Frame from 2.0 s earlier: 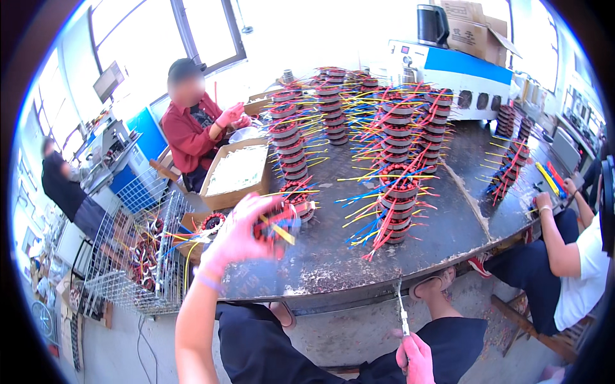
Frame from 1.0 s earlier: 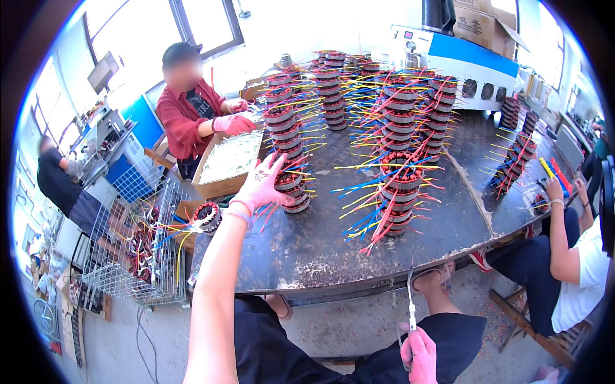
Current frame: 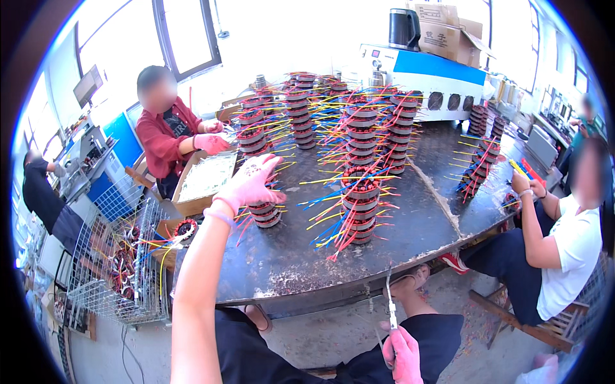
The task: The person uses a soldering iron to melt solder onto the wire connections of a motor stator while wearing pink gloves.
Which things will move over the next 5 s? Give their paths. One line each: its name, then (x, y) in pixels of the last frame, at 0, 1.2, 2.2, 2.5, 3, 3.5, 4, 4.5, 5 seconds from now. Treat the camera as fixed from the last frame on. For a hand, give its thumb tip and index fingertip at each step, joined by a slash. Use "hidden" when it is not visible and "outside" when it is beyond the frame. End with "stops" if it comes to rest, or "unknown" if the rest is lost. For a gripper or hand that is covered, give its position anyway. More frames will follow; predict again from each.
red-wound motor stator with colored leads: (258, 184) (256, 198) stops
red-wound motor stator with colored leads: (361, 180) (361, 180) (361, 180) (361, 180) (354, 182) (273, 261) (274, 276) stops
slim metal soldering torch: (393, 315) (389, 313) (387, 315) (389, 314) (390, 317) (368, 323) (338, 329) (332, 331) (328, 328)
left hand: (282, 202)/(280, 158) (267, 213)/(256, 171) (261, 217)/(257, 171) (280, 191)/(267, 152) (364, 202)/(355, 159) (281, 282)/(279, 231) (280, 299)/(275, 254) (296, 299)/(283, 255) (285, 294)/(273, 249)
right hand: (394, 331)/(380, 328) (391, 328)/(381, 333) (389, 332)/(375, 330) (391, 331)/(377, 327) (389, 332)/(374, 324) (368, 342)/(356, 338) (342, 346)/(333, 344) (334, 348)/(326, 345) (329, 341)/(319, 343)

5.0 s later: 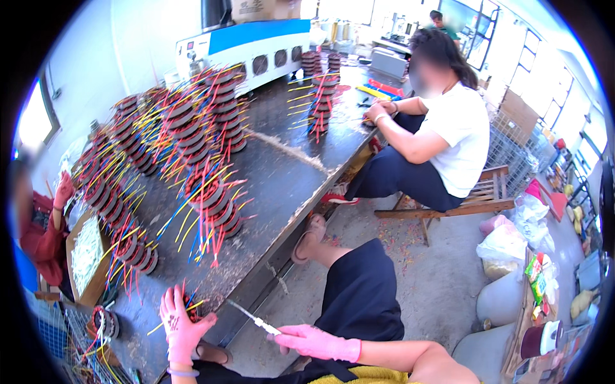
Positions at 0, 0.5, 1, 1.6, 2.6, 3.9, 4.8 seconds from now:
slim metal soldering torch: (264, 325) (264, 330) (260, 333) (270, 332) (267, 337) (267, 341) (266, 342)
left hand: (212, 320)/(174, 287) (204, 326)/(169, 289) (201, 331)/(170, 298) (207, 326)/(176, 290) (203, 327)/(174, 290) stops
right hand: (274, 337)/(269, 343) (273, 340)/(281, 353) (273, 344)/(275, 354) (284, 341)/(291, 349) (281, 349)/(276, 351) (280, 352)/(276, 356) (279, 352)/(277, 358)

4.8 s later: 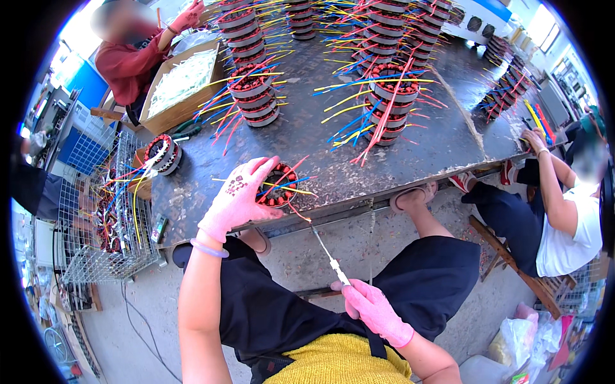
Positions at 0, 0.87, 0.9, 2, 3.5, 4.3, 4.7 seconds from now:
red-wound motor stator with colored leads: (276, 185) (276, 184) (277, 183) (276, 185) hidden (262, 183) (263, 183)

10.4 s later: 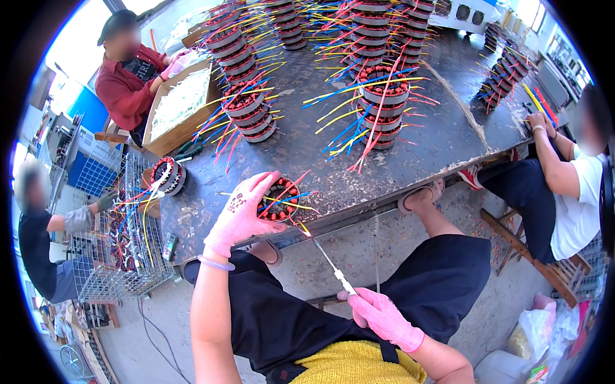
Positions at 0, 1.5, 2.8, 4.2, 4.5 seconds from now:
slim metal soldering torch: (342, 279) (348, 266) stops
right hand: (353, 296)/(339, 299) (356, 287)/(342, 286) stops

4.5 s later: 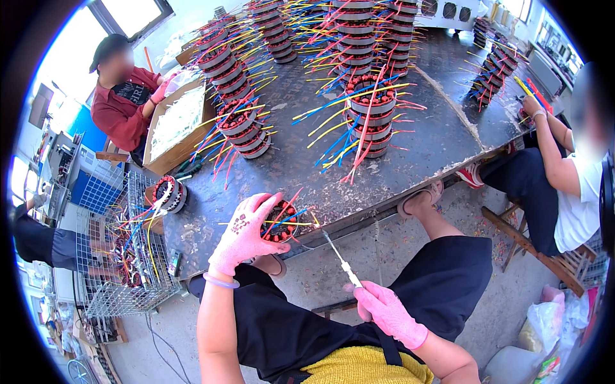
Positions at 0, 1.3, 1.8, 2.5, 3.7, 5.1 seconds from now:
red-wound motor stator with colored leads: hidden hidden (277, 221) (280, 220) (273, 220) (267, 205)

